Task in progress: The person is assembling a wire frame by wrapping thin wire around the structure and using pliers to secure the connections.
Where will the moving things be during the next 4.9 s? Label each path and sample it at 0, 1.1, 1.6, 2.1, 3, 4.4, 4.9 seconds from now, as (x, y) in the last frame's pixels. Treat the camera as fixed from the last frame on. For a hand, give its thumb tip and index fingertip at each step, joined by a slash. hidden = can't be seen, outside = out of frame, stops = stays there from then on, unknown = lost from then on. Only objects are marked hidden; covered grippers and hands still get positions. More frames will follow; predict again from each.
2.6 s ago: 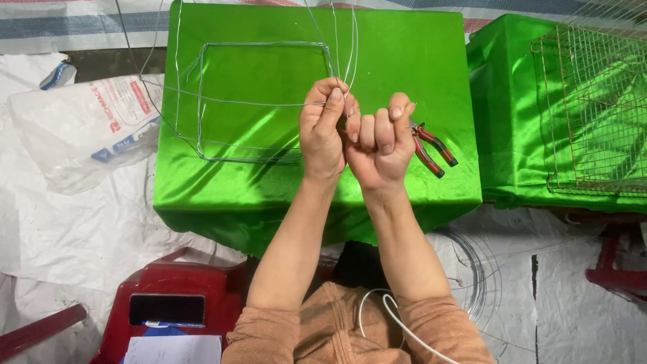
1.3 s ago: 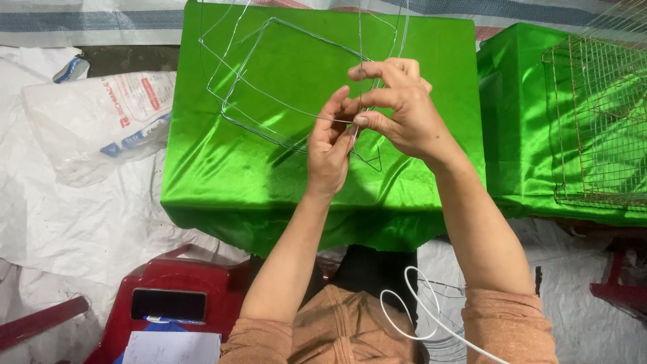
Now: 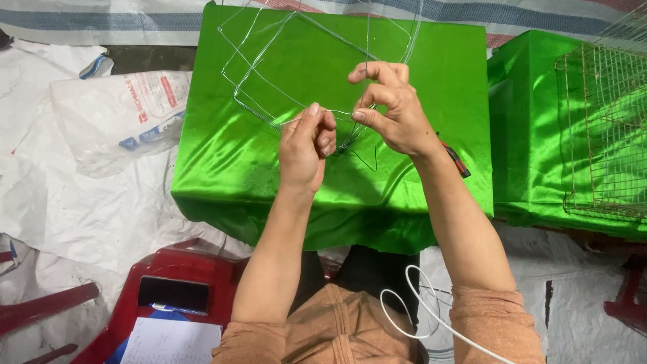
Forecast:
silver wire frame: (315, 66) (308, 63) (310, 68) (312, 67) (304, 72) (306, 73) (311, 61)
red and black pliers: (452, 159) (452, 159) (435, 146) (428, 140) (402, 127) (397, 139) (453, 133)
left hand: (317, 107)/(334, 125) (324, 138)/(340, 119) (328, 109)/(335, 106) (332, 107)/(334, 102) (329, 101)/(336, 102) (325, 100)/(338, 110) (343, 115)/(337, 106)
right hand: (352, 115)/(359, 115) (345, 102)/(345, 108) (390, 97)/(394, 91) (432, 168)/(437, 156) (424, 120)/(428, 126) (429, 139)/(417, 132) (439, 159)/(450, 150)

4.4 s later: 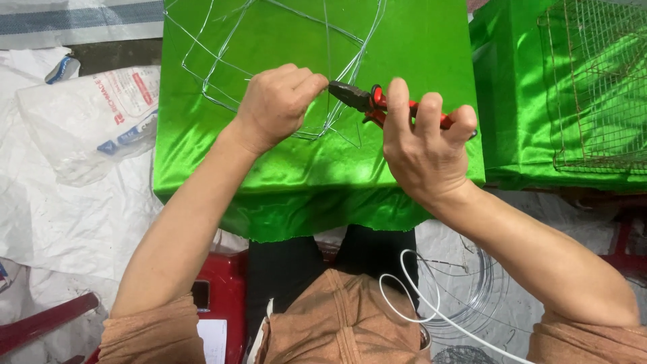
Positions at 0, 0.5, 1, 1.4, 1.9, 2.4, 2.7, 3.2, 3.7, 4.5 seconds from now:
silver wire frame: (281, 51) (285, 37) (287, 26) (282, 32) (280, 31) (282, 40) (282, 36) (271, 37) (270, 38) (260, 34)
red and black pliers: (382, 106) (440, 102) (434, 100) stops
left hand: (305, 78)/(320, 87) (325, 92)/(318, 84) (330, 93)/(317, 103) (331, 97)/(324, 94) (293, 100)/(319, 87) (283, 92)/(282, 81) (295, 88)/(301, 71) (280, 91)/(300, 97) (270, 83)/(290, 80) (269, 72)/(289, 68)
right hand: (415, 106)/(403, 101) (428, 131)/(439, 121) outside outside (375, 6)/outside (322, 89)/(328, 82) (323, 87)/(337, 84) (324, 94)/(335, 86) (326, 87)/(332, 78) (325, 76)/(338, 75)

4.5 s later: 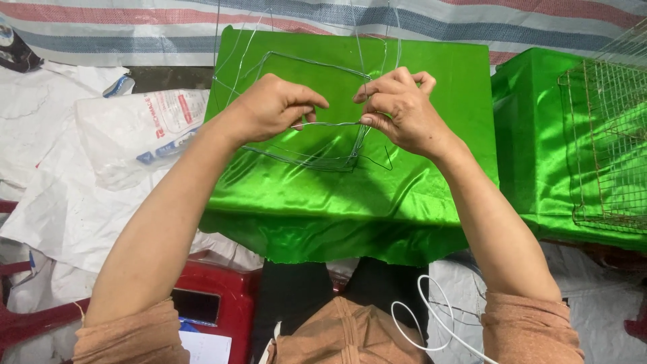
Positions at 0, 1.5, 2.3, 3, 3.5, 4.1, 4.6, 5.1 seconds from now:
silver wire frame: (305, 79) (307, 79) (312, 78) (302, 63) (318, 57) (308, 64) (350, 56) (349, 56)
left hand: (309, 110)/(326, 108) (322, 123)/(326, 125) (322, 120)/(322, 125) (326, 137)/(321, 139) (311, 143)/(309, 143) (253, 125)/(260, 122) (267, 118)/(262, 99) (297, 121)/(306, 123)
right hand: (357, 118)/(369, 118) (362, 123)/(373, 120) (363, 125)/(385, 81) (348, 125)/(350, 127) (345, 149)/(339, 140) (407, 54)/(414, 29) (431, 108)/(453, 81) (329, 124)/(325, 119)

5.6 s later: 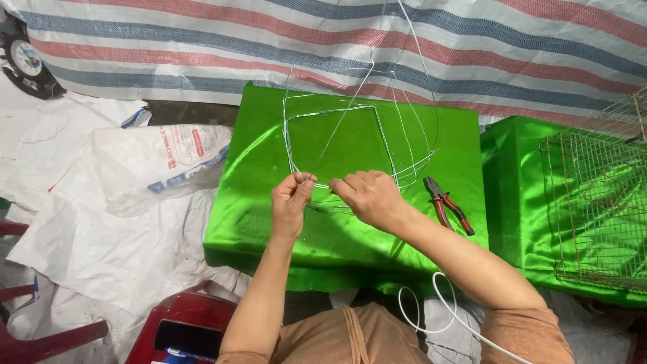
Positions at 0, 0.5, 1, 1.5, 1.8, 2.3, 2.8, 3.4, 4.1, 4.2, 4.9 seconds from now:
silver wire frame: (354, 127) (357, 130) (354, 126) (362, 123) (361, 126) (354, 146) (353, 147) (351, 144) (359, 168) (359, 169) (341, 168)
left hand: (309, 180)/(314, 181) (312, 181)/(320, 186) (305, 164)/(314, 171) (337, 185)/(342, 164) (352, 179)/(362, 175) (333, 194)/(342, 193) (337, 195)/(345, 193) (345, 189)/(346, 185) (277, 174)/(280, 150) (275, 191)/(258, 166) (414, 222)/(412, 210)
right hand: (340, 187)/(336, 184) (340, 188)/(333, 188) (368, 171)/(364, 172) (361, 176)/(362, 176) (409, 185)/(410, 174) (399, 202)/(404, 196) (392, 194)/(400, 197) (416, 192)/(448, 162) (327, 253)/(328, 222) (366, 245)/(361, 234) (413, 216)/(410, 208)

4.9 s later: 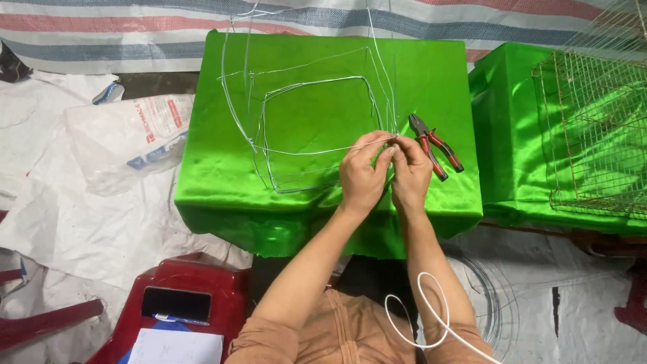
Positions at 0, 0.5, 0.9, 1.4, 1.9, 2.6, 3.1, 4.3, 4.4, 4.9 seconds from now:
silver wire frame: (311, 101) (299, 100) (301, 103) (305, 102) (304, 102) (307, 100) (313, 97) (315, 95) (315, 95) (323, 93)
left hand: (393, 150)/(391, 137) (376, 144)/(377, 147) (377, 147)/(382, 150) (376, 146)/(382, 148) (375, 153)/(366, 125) (289, 163)/(280, 152) (237, 132)/(236, 116) (236, 108)/(248, 100) (236, 109)/(250, 102) (254, 109)/(264, 104)
right hand: (394, 147)/(390, 138) (387, 156)/(386, 144) (373, 143)/(371, 138) (378, 141)/(379, 134) (368, 150)/(377, 146) (373, 152)/(385, 147) (376, 150)/(390, 147) (390, 129)/(398, 128) (391, 127)/(397, 124) (402, 117)/(403, 113)

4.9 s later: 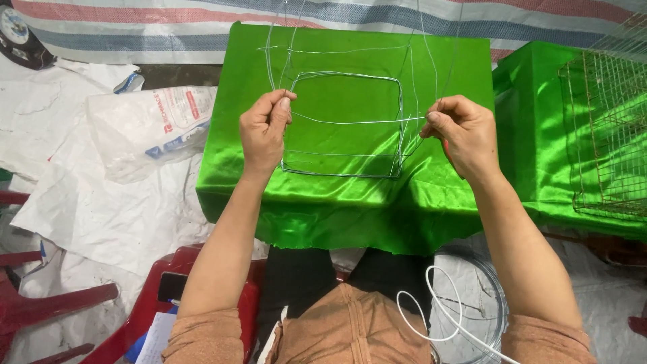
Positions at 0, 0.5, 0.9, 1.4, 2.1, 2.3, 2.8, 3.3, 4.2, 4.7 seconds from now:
silver wire frame: (350, 87) (347, 85) (349, 84) (350, 84) (356, 73) (355, 73) (355, 72) (350, 73) (352, 67) (365, 56)
left hand: (284, 100)/(293, 95) (274, 87)/(273, 78) (286, 28)/(301, 7) (262, 79)/(253, 60) (279, 105)/(288, 92) (291, 122)/(284, 96) (296, 114)/(283, 90) (430, 128)/(434, 92) (421, 128)/(432, 109) (425, 125)/(439, 100)
right hand: (429, 114)/(430, 109) (421, 117)/(421, 115) (420, 115)/(423, 116) (422, 116)/(422, 120) (441, 123)/(423, 132) (439, 129)/(420, 135) (438, 125)/(420, 132) (428, 126)/(414, 135) (416, 134)/(407, 133) (445, 157)/(457, 150)

